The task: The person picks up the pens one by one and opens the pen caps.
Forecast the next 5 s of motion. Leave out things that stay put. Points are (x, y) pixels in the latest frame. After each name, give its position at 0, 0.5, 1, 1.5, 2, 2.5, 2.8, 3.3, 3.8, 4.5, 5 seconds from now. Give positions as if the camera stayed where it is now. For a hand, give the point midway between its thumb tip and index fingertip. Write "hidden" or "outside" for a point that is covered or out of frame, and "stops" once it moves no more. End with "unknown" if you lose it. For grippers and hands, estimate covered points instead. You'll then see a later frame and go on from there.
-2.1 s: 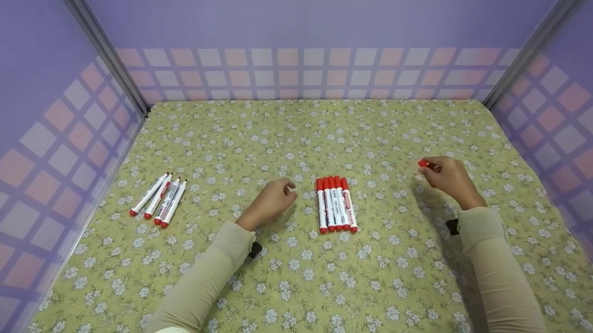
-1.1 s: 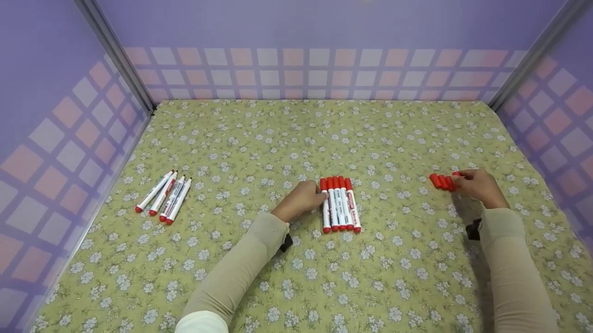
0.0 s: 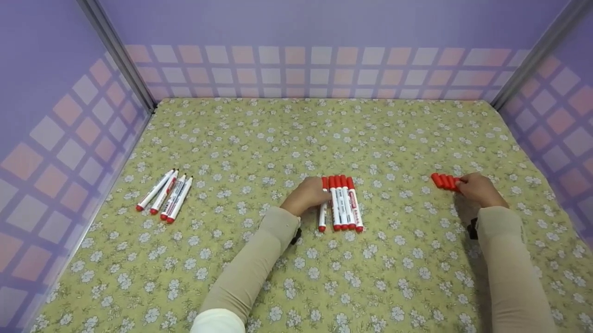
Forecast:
white marker pen with red end: (323, 207) (321, 206) (319, 202) (314, 193) (322, 180) (328, 183) (332, 185) (338, 188) (338, 194) (334, 195) (330, 195)
red marker cap: (325, 182) (326, 182) (326, 181) (329, 174) (337, 175) (345, 181) (349, 185) (349, 188) hidden hidden hidden
left hand: (329, 191) (321, 192) (317, 189) (321, 182) (326, 176) (336, 179) (340, 182) (342, 185) (340, 193) (337, 197) (334, 195)
right hand: (451, 182) (452, 182) (453, 172) (435, 159) (400, 158) (362, 175) (351, 179) (341, 188) (344, 195) stops

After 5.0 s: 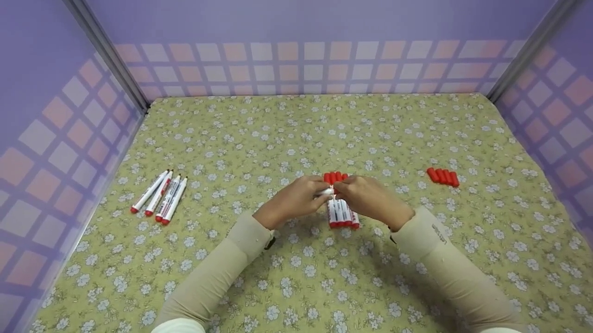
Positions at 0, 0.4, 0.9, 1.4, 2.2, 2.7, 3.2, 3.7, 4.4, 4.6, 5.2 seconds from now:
white marker pen with red end: (325, 192) (313, 189) (290, 185) (260, 176) (221, 175) (204, 181) (199, 185) (196, 185) (195, 186) (195, 184) (190, 194)
left hand: (329, 193) (317, 189) (295, 183) (264, 172) (224, 173) (202, 179) (193, 188) (190, 190) (188, 190) (190, 188) (216, 178)
right hand: (336, 193) (339, 189) (343, 192) (342, 193) (345, 196) (344, 197) (344, 197) (343, 196) (344, 198) (343, 198) (348, 191)

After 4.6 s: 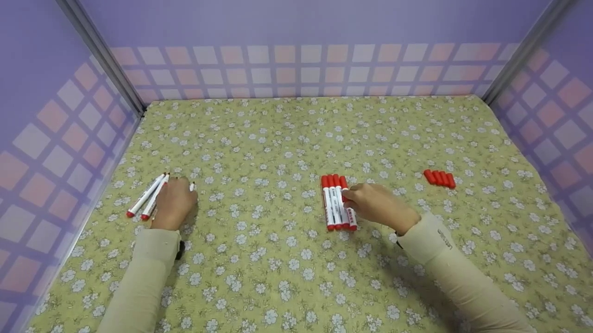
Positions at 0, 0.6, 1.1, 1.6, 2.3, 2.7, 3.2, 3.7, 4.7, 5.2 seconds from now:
white marker pen with red end: (192, 188) (187, 198) (183, 206) stops
red marker cap: hidden (352, 193) (370, 183) (394, 174) (431, 169) (447, 170) (458, 175) (457, 180) stops
left hand: (187, 191) (213, 181) (250, 189) (287, 201) (315, 204) (322, 202) (321, 196) (324, 189) stops
right hand: (341, 200) (346, 193) (362, 184) (385, 176) (422, 167) (440, 166) (450, 172) stops

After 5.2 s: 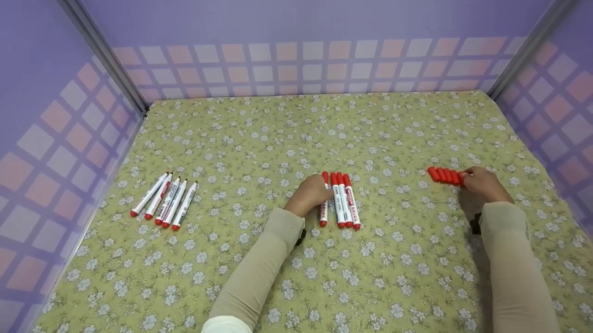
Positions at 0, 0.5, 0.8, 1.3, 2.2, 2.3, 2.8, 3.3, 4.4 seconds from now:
white marker pen with red end: (324, 203) (322, 200) (319, 196) (311, 187) (324, 184) (327, 186) stops
red marker cap: (325, 177) (325, 175) (322, 172) (327, 170) (341, 181) (341, 184) (341, 189) hidden hidden
left hand: (325, 190) (322, 188) (315, 183) (317, 175) (330, 180) (331, 182) (334, 185) (332, 187) (329, 190)
right hand: (458, 171) (457, 165) (444, 157) (412, 152) (345, 177) (341, 179) (334, 189) (339, 190) (340, 188)

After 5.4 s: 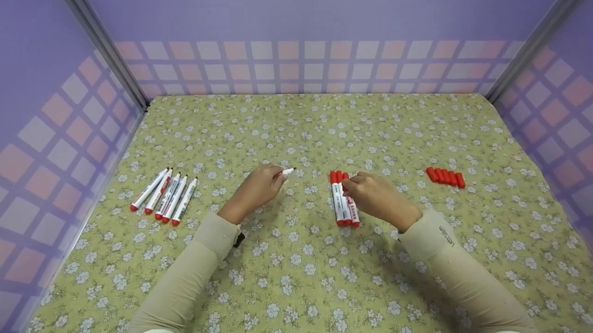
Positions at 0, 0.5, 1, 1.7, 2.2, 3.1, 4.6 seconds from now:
white marker pen with red end: (285, 173) (261, 169) (234, 173) (211, 182) (204, 184) (201, 182) (194, 198)
left hand: (284, 174) (261, 168) (234, 169) (208, 181) (196, 185) (195, 183) (283, 176)
right hand: (343, 189) (343, 189) (344, 191) (345, 194) (345, 196) (344, 196) (398, 166)

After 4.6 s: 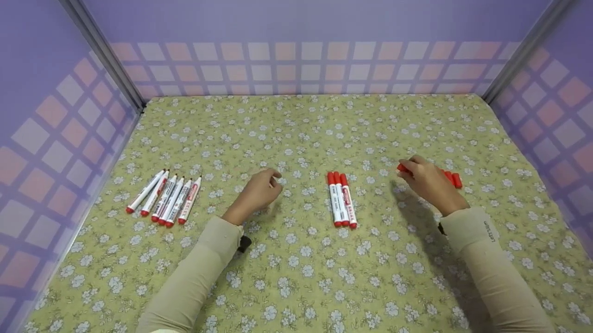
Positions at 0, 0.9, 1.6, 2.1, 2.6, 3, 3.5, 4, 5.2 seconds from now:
red marker cap: (403, 167) (440, 163) (443, 196) (439, 199) (444, 189) (459, 176) (466, 175) (466, 181) hidden
white marker pen with red end: (335, 201) (335, 201) (335, 201) (335, 201) (336, 202) (335, 204) (334, 204) (328, 203) (320, 194)
left hand: (280, 177) (320, 182) (327, 187) (329, 186) (331, 187) (330, 184) (328, 189) (329, 190) (323, 184)
right hand: (395, 167) (433, 161) (442, 169) (434, 199) (439, 187) (453, 174) (460, 175) (461, 180) (442, 162)

